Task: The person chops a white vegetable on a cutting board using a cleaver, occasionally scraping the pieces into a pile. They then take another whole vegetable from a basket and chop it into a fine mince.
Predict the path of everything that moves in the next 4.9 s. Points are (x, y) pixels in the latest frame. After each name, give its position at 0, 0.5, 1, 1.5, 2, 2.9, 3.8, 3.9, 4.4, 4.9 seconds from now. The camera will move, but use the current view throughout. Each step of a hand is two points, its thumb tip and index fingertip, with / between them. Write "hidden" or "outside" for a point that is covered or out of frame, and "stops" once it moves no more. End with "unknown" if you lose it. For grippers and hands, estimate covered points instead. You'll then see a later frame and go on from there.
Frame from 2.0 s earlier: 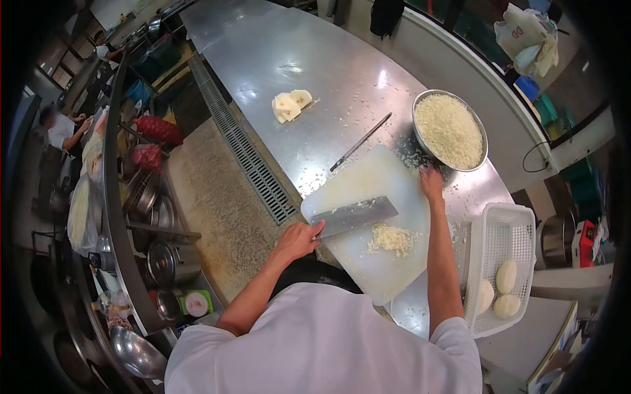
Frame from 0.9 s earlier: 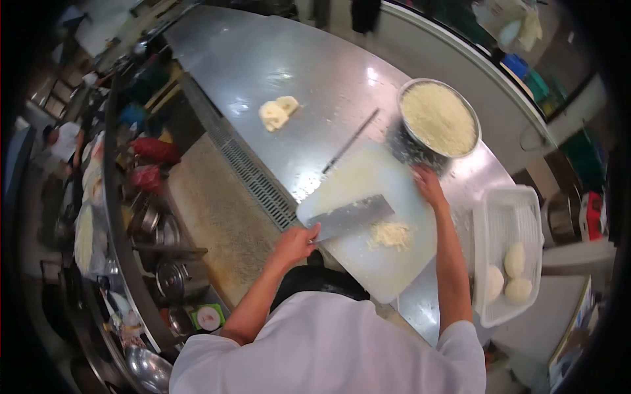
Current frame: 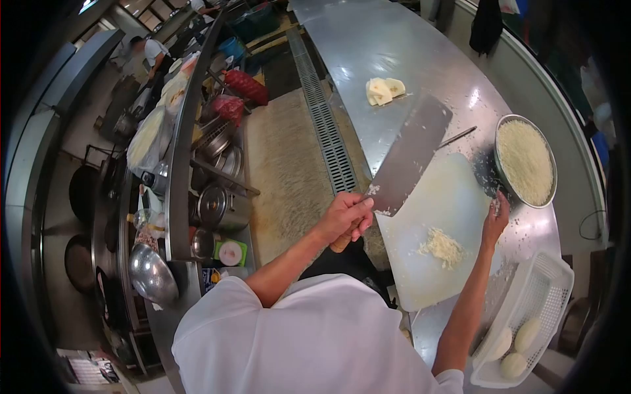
steel cleaver with wooden handle: (404, 163) (348, 133) (297, 100) (268, 95) (238, 103) hidden (246, 98) (245, 98) (245, 104) (238, 127)
left hand: (373, 200)/(368, 216) (329, 174)/(331, 195) (283, 135)/(285, 153) (260, 127)/(264, 141) (235, 133)/(241, 144) unknown
right hand: (494, 201)/(498, 189) (440, 167)/(437, 153) (342, 106)/(336, 95) (293, 98)/(288, 92) (271, 96)/(266, 91) (273, 91)/(270, 89) (270, 93)/(267, 90) (270, 94)/(267, 92) (267, 101)/(264, 97) (254, 144)/(250, 138)

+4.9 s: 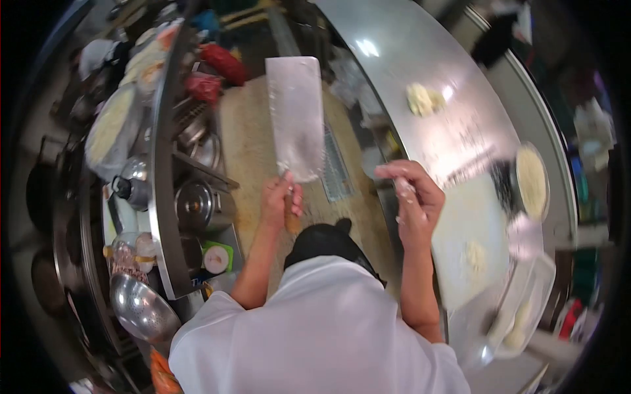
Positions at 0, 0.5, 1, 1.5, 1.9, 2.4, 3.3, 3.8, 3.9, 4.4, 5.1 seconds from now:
steel cleaver with wooden handle: (297, 126) (319, 222) (325, 236) (312, 233) (309, 220) (308, 211) (385, 154) (462, 165) (466, 171) (455, 188) (455, 189)
metal bowl of minced vegetable: (530, 182) (530, 182) (530, 182) (530, 182) (530, 182) (530, 182) (530, 182) (530, 182) (530, 182) (529, 180) (513, 139)
left hand: (288, 171)/(294, 193) (302, 247)/(299, 260) (308, 250)/(303, 258) (306, 238)/(304, 241) (304, 226)/(302, 231) (302, 218)/(300, 221) (364, 172)/(360, 178) (438, 167)/(427, 170) (442, 168)/(432, 170) (432, 181)/(423, 182) (434, 182)/(431, 182)
right hand: (397, 179)/(390, 169) (381, 298)/(379, 292) (375, 320)/(372, 313) (359, 301)/(359, 294) (355, 280)/(354, 273) (360, 264)/(359, 256) (428, 274)/(428, 267) (477, 248)/(478, 244) (493, 238)/(494, 234) (534, 218)/(533, 220) (516, 181)/(516, 178)

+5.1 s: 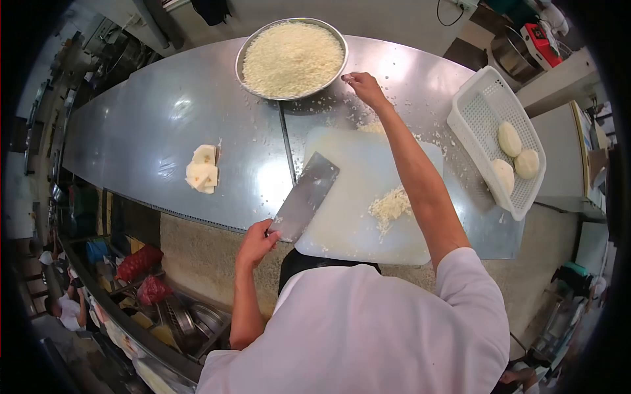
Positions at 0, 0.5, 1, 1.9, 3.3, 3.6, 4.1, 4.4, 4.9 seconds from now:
steel cleaver with wooden handle: (304, 200) (314, 121) (370, 99) (382, 128) (355, 182) (372, 194) (372, 197) stops
pile of chopped white vegetable: (390, 206) (390, 206) (390, 206) (385, 187) (370, 216) (379, 221) (374, 217) stops
left hand: (280, 233)/(280, 230) (281, 152)/(280, 146) (338, 100)/(340, 95) (341, 131)/(349, 123) (318, 201)/(329, 193) (333, 215)/(339, 210) (343, 226)/(340, 224) (350, 230)/(344, 233) (352, 231)/(345, 235)
right hand: (346, 79)/(344, 74) (391, 108)/(380, 100) (402, 135)/(393, 127) (398, 200)/(403, 187) (374, 231)/(390, 213) (389, 236)/(406, 216) (389, 232)/(397, 217) (383, 232)/(387, 220) (377, 229)/(377, 227)

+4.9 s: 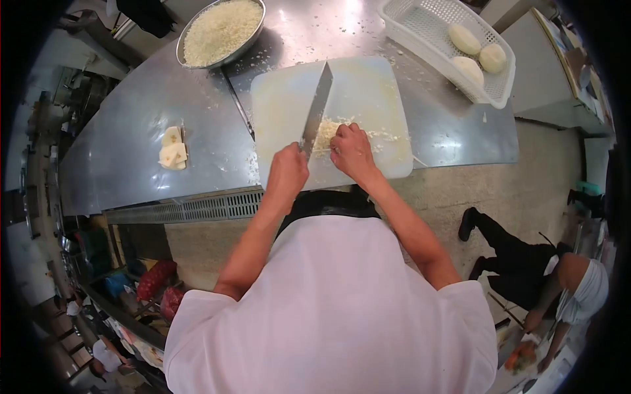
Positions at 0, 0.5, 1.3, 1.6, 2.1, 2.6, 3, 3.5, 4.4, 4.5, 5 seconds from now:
steel cleaver with wooden handle: (315, 111) (330, 109) (339, 101) (349, 102) (363, 104) (365, 108) (356, 101) (361, 101) (377, 115) (377, 119) (385, 117)
pile of chopped white vegetable: (327, 135) (334, 131) (341, 135) (341, 132) (330, 127) (331, 127) (345, 136) (343, 133) stops
left hand: (303, 148)/(298, 155) (319, 142)/(313, 149) (324, 135)/(317, 142) (330, 138)/(327, 141) (343, 139)/(339, 142) (345, 140)/(340, 144) (334, 136)/(332, 140) (343, 135)/(337, 140) (352, 148)/(349, 151) (350, 153)/(349, 156) (360, 149)/(353, 152)
right hand: (338, 147)/(336, 144) (341, 149)/(340, 145) (356, 145)/(356, 134) (354, 143)/(353, 135) (359, 143)/(357, 139) (362, 146)/(361, 139) (360, 156)/(363, 140) (366, 156)/(366, 143) (373, 156)/(370, 151) (373, 154)/(371, 148) (379, 154)/(377, 150)

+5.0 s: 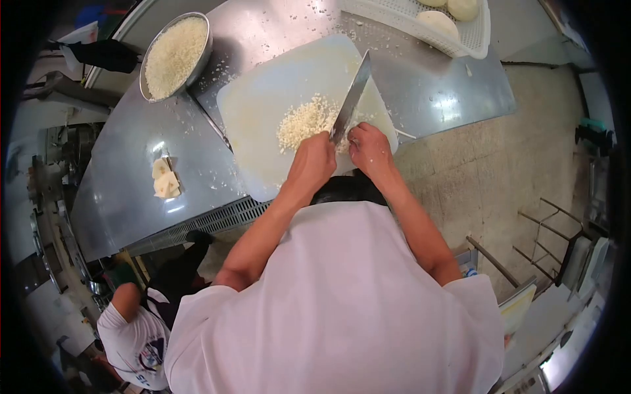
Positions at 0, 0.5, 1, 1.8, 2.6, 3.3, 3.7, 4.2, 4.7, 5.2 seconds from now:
steel cleaver with wooden handle: (350, 99) (344, 98) (363, 140) (286, 109) (292, 108) (294, 115) (289, 109) (286, 112) (307, 110) (280, 113)
pile of chopped white vegetable: (310, 122) (314, 125) (314, 125) (300, 122) (295, 137) stops
left hand: (331, 141)/(326, 145) (325, 136)/(319, 142) (330, 170)/(323, 171) (258, 148)/(255, 151) (265, 148)/(266, 143) (287, 161)/(285, 169) (283, 150)/(279, 157) (281, 156)/(278, 164) (296, 154)/(291, 160) (274, 155)/(271, 163)
right hand: (357, 138)/(353, 134) (377, 135)/(372, 129) (408, 114)/(405, 104) (383, 116)/(380, 107) (309, 117)/(302, 104) (347, 109)/(336, 97) (348, 122)/(340, 112) (337, 123)/(329, 119) (352, 122)/(346, 115) (341, 119)/(336, 111)

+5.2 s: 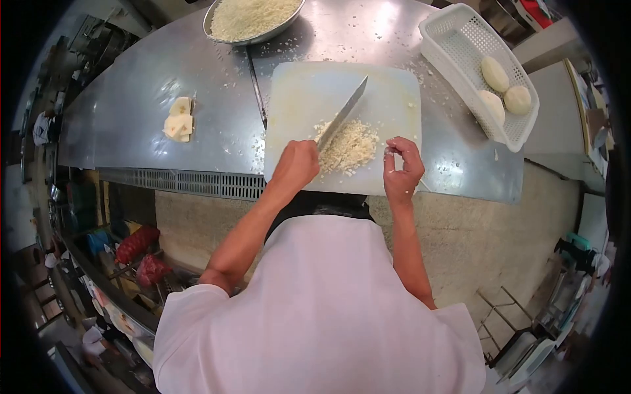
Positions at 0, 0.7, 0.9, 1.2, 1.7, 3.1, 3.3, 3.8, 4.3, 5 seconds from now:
steel cleaver with wooden handle: (340, 116) (288, 96) (332, 116) (345, 118) (368, 124) (377, 122) (385, 167) (302, 73) (294, 106) (352, 119)
pile of chopped white vegetable: (346, 145) (332, 138) (340, 139) (351, 136) (351, 136) (351, 136) (351, 136) (351, 136) (330, 139) (333, 141)
left hand: (315, 150)/(309, 156) (271, 136)/(271, 140) (310, 157)/(310, 159) (330, 153)/(325, 161) (343, 156)/(336, 162) (348, 154)/(344, 156) (342, 189)/(337, 188) (272, 104)/(270, 104) (275, 142)/(275, 142) (331, 164)/(324, 169)
right hand: (392, 149)/(393, 141) (344, 154)/(346, 143) (350, 157)/(349, 147) (372, 152)/(372, 143) (381, 155)/(382, 150) (423, 159)/(423, 152) (436, 161)/(437, 154) (420, 115)/(424, 104) (368, 111)/(371, 96) (398, 139)/(386, 125)

